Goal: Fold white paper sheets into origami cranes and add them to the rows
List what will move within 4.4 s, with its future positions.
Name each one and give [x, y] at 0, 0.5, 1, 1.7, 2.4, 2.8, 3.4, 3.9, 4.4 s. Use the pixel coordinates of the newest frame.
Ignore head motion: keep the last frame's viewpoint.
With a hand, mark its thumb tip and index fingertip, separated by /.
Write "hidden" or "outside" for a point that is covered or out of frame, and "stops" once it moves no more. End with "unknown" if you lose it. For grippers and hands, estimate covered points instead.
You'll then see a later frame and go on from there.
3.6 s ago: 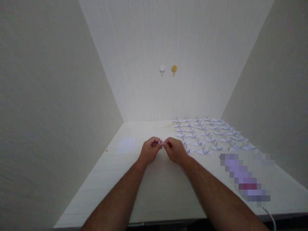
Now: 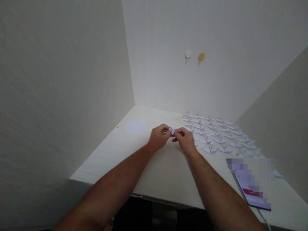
right hand: [173, 132]/[174, 133] [175, 131]/[176, 132] [173, 132]/[173, 131] [173, 131]/[174, 134] [172, 135]/[172, 131] [174, 131]/[176, 131] [178, 128]/[180, 129] [171, 132]/[175, 131] [172, 133]/[173, 137]

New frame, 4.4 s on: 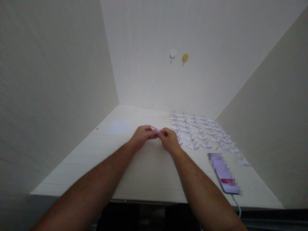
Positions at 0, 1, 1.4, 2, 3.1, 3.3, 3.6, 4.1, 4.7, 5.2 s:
left hand: [159, 131]/[157, 131] [155, 127]/[154, 130] [154, 127]/[153, 130] [152, 126]/[150, 128] [153, 127]/[151, 126] [151, 127]/[151, 126] [156, 129]/[154, 126] [158, 130]/[155, 129] [156, 130]/[153, 131] [155, 131]/[153, 133]
right hand: [157, 133]/[159, 136] [158, 133]/[159, 136] [159, 134]/[160, 137] [160, 133]/[162, 135] [162, 130]/[162, 133] [163, 131]/[164, 133] [162, 129]/[162, 130] [160, 129]/[162, 129] stops

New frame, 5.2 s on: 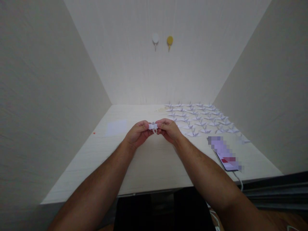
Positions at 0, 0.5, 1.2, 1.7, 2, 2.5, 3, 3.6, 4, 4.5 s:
white origami paper crane: [153, 126] [154, 124] [155, 124] [155, 128] [154, 128] [152, 127] [155, 128] [153, 123] [152, 122] [173, 123]
left hand: [150, 125]/[149, 128] [149, 123]/[149, 124] [151, 123]/[151, 122] [155, 127]/[153, 126] [154, 128]/[153, 127] [154, 128]/[153, 127] [154, 128]/[154, 127] [153, 124]/[148, 122] [151, 122]/[147, 123] [153, 123]/[154, 125]
right hand: [157, 125]/[156, 124] [160, 122]/[158, 119] [160, 122]/[159, 120] [155, 126]/[154, 120] [154, 126]/[155, 124] [155, 126]/[156, 125] [154, 125]/[156, 125] [152, 127]/[158, 123] [153, 126]/[154, 127] [180, 123]/[181, 128]

